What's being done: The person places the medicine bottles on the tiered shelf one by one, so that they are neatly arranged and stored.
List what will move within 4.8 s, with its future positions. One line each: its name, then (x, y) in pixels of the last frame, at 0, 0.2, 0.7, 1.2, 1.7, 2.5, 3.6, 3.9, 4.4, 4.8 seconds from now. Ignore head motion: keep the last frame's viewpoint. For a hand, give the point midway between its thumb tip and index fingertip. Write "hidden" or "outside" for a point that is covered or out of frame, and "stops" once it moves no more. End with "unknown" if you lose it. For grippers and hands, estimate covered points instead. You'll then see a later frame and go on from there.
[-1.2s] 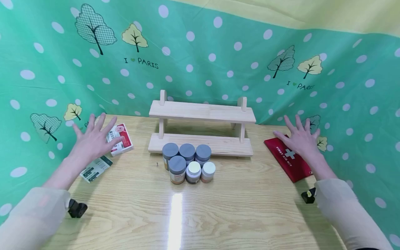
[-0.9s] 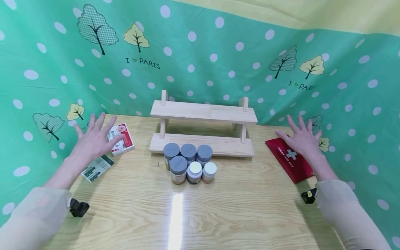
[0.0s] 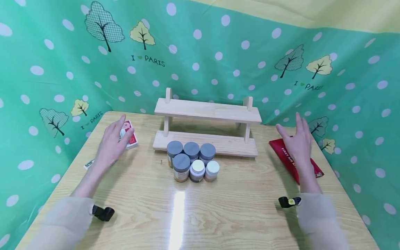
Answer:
left hand: (124, 122) (126, 122) (139, 126) (149, 134) (153, 138) stops
right hand: (288, 119) (285, 119) (265, 124) (246, 130) (232, 138) (219, 152) (211, 168) stops

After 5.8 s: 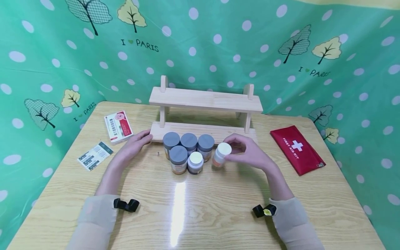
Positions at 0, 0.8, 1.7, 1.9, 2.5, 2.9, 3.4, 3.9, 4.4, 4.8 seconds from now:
white bottle with orange label: (221, 155) (229, 128) (216, 102) (210, 96) (192, 83) (186, 84) stops
right hand: (222, 152) (229, 123) (215, 95) (209, 88) (190, 75) (184, 76) (181, 77) (181, 78) (181, 80) (184, 82)

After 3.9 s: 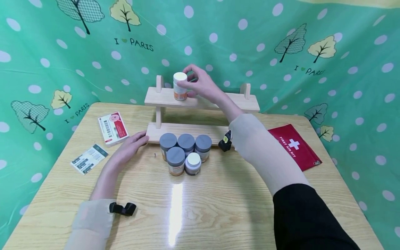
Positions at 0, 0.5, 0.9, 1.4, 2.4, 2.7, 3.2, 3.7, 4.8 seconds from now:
right hand: (177, 78) (177, 80) (179, 81) (191, 86) (225, 116) (218, 130) (209, 143) (200, 156) (192, 163)

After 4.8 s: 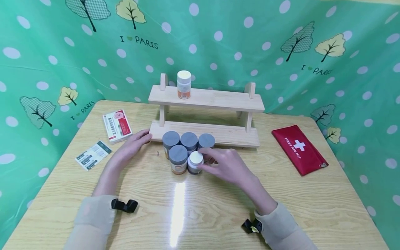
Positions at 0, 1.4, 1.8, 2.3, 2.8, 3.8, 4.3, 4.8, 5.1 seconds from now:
white bottle with dark blue label: (196, 163) (196, 167) (196, 169) (198, 168) (205, 159) (215, 108) (212, 89) (210, 83) (210, 84)
right hand: (195, 161) (194, 165) (195, 168) (197, 165) (206, 153) (216, 98) (213, 78) (210, 72) (210, 72)

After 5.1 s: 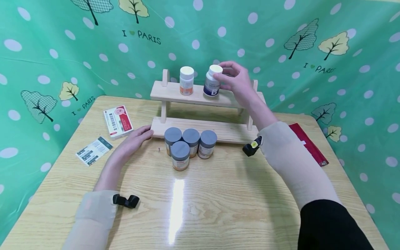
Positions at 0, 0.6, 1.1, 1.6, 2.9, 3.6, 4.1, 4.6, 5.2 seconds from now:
right hand: (213, 69) (212, 72) (211, 72) (212, 71) (223, 118) (211, 131) (207, 138) stops

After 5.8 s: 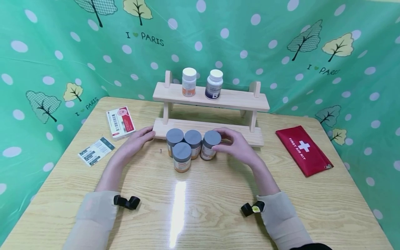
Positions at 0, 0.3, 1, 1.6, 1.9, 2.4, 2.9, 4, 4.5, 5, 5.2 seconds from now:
gray-lidded medicine jar: (211, 145) (212, 142) (219, 134) (226, 127) (234, 120) (248, 104) (247, 96) (245, 85) stops
right hand: (209, 140) (212, 137) (219, 128) (227, 120) (236, 112) (251, 93) (250, 80) (250, 71) stops

